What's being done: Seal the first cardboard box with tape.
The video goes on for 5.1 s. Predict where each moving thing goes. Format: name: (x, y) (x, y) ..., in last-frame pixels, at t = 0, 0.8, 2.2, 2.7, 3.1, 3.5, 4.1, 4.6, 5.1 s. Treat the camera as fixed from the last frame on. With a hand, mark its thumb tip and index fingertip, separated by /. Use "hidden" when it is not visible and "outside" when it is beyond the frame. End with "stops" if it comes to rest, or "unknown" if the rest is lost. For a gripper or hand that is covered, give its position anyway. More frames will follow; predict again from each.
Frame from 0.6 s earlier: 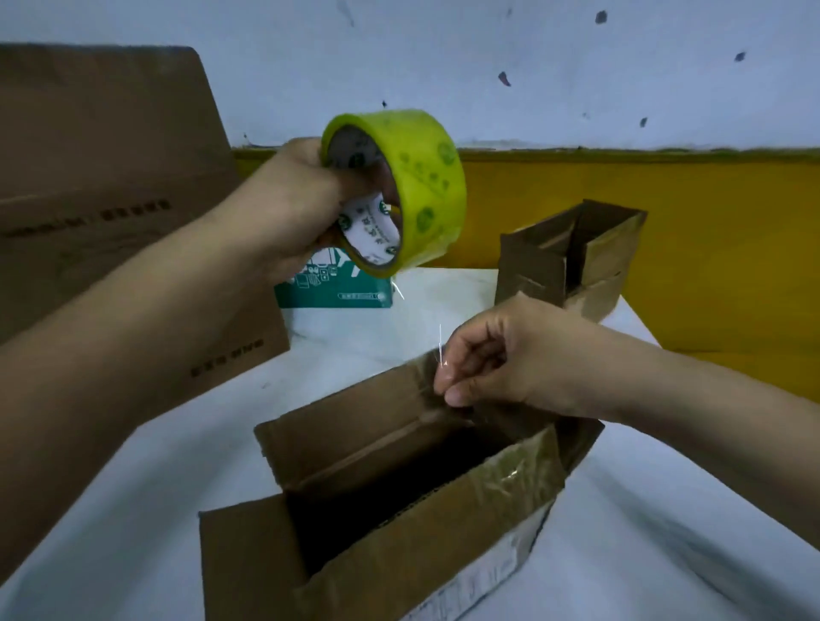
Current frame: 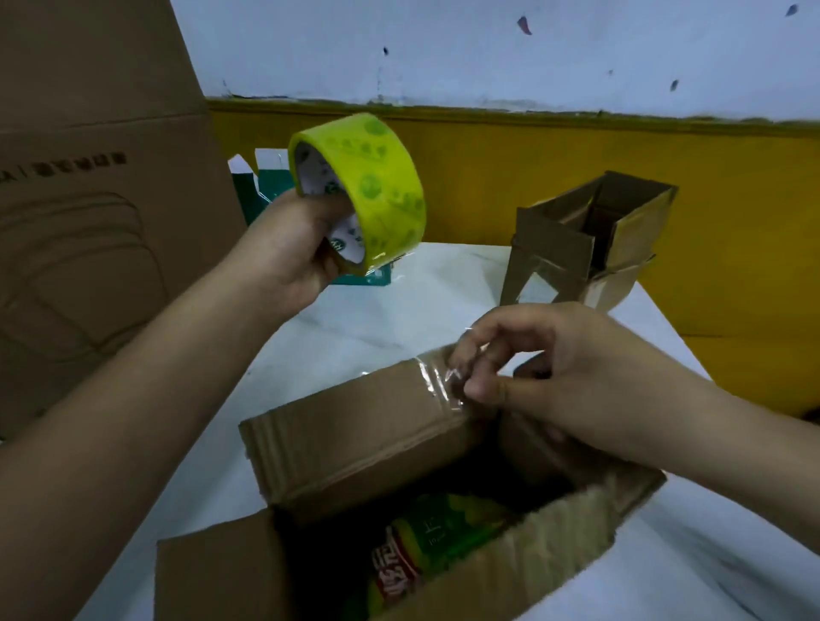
yellow-green packing tape roll: (357, 193) (370, 194) (430, 317) (433, 343) (424, 407) (417, 384) (426, 300) (446, 319) (451, 314)
small cardboard box with white shipping label: (410, 506) (394, 468) (356, 517) (348, 521) (342, 523) (338, 524) (380, 488) (438, 429) (438, 429)
yellow-handled scissors: hidden hidden (541, 405) (541, 405) (541, 405) (548, 404) (502, 266) (507, 275) (569, 279)
left hand: (363, 199)/(377, 184) (373, 197)/(382, 173) (428, 320)/(445, 331) (441, 330)/(453, 331) (413, 422)/(421, 427) (419, 376)/(446, 362) (411, 253)/(436, 230) (426, 304)/(407, 256) (470, 369)/(474, 359)
right hand: (458, 382)/(454, 365) (469, 347)/(475, 295) (457, 424)/(492, 365) unknown

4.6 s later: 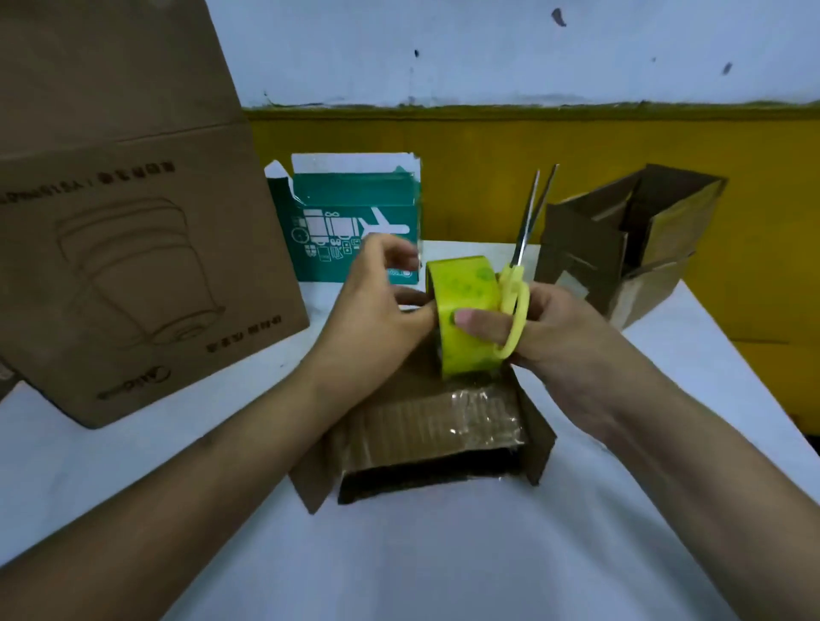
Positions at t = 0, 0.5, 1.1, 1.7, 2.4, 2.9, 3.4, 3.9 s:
yellow-green packing tape roll: (464, 315) (469, 311) (477, 304) (469, 290) (458, 286) (470, 281) (502, 281) (388, 240)
yellow-handled scissors: (516, 269) (581, 272) (520, 304) (523, 313) (589, 367) (543, 344) (546, 362) (549, 331)
left hand: (445, 301)/(428, 253) (487, 365)/(494, 357) (495, 377)/(501, 351) (477, 358)/(487, 323) (475, 323)/(474, 300) (488, 339)/(485, 316) (506, 352)/(489, 333) (419, 273)/(416, 255)
right hand: (457, 318)/(447, 299) (530, 271)/(529, 302) (476, 319)/(470, 306) (488, 309)/(474, 304) (592, 381)/(576, 369) (560, 357)/(533, 344) (532, 377)/(528, 362) (559, 327)/(560, 333)

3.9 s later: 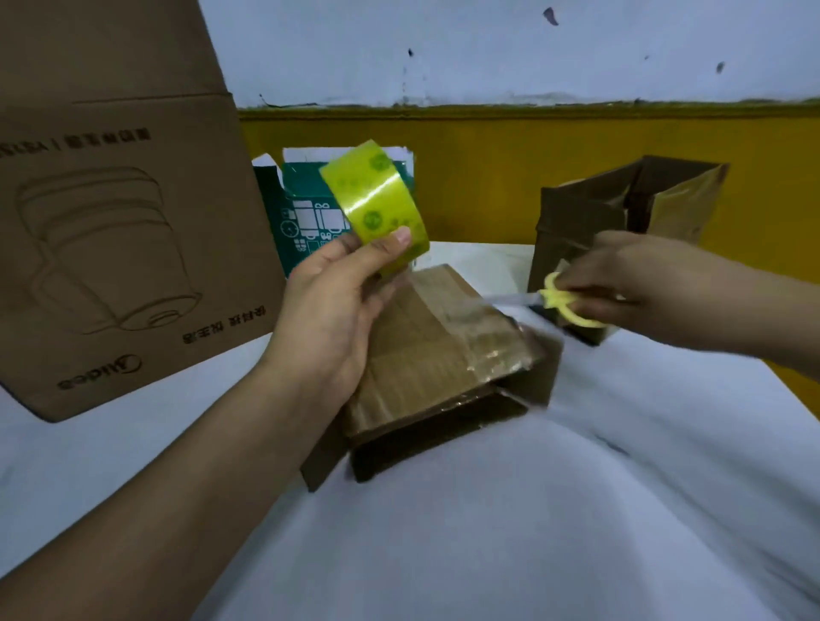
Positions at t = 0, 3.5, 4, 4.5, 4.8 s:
yellow-green packing tape roll: (374, 209) outside (119, 615) (97, 610) (97, 610)
yellow-handled scissors: (548, 300) hidden hidden hidden (596, 391)
right hand: (559, 307)/(560, 317) outside outside outside outside/(92, 504)

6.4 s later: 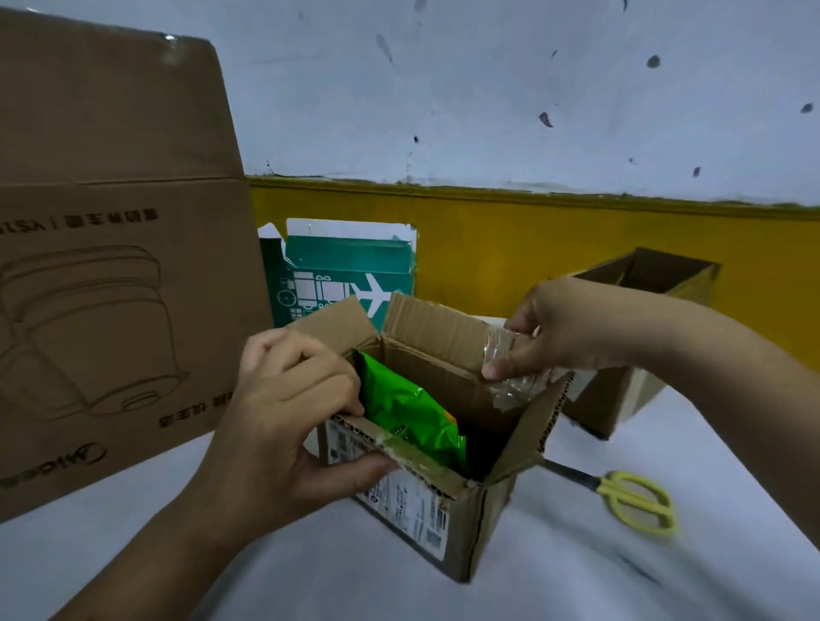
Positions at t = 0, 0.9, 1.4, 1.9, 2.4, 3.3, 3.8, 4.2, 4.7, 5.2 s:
yellow-green packing tape roll: outside outside outside outside outside outside outside outside outside (219, 335)
small cardboard box with white shipping label: (427, 442) (421, 444) (420, 438) (423, 433) (398, 457) (428, 483) (358, 466) (398, 456) stops
left hand: (397, 419)/(350, 414) (355, 400)/(365, 420) (334, 358)/(305, 297) (349, 395)/(370, 380) (396, 352)/(411, 346) (456, 509)/(460, 378) unknown
right hand: (475, 372)/(507, 372) (469, 405)/(436, 391) (411, 417)/(384, 338) (466, 349)/(456, 328) (452, 409)/(404, 378) (473, 460)/(464, 378) outside/(39, 613) outside outside (383, 141)/(306, 200)

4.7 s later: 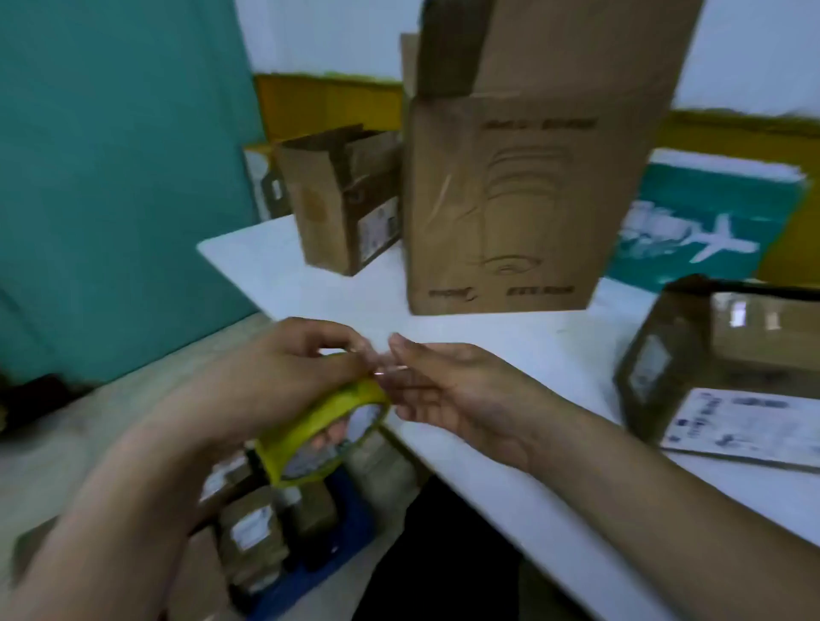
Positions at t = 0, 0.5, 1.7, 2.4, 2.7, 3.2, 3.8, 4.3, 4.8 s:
yellow-green packing tape roll: (324, 433) outside outside outside outside outside (662, 301) (659, 362) (768, 368)
small cardboard box with white shipping label: (728, 374) (728, 374) (728, 374) (728, 374) (728, 374) (712, 391) (718, 381) (734, 382) (786, 345)
left hand: (380, 347)/(382, 372) outside outside outside outside outside (627, 293)/(566, 311) (638, 319)/(605, 354) (734, 343)/(689, 339)
right hand: (388, 339)/(371, 367) outside outside outside outside (800, 308)/(774, 314) (796, 282)/(771, 299) (680, 279)/(666, 263) (667, 283)/(664, 237)

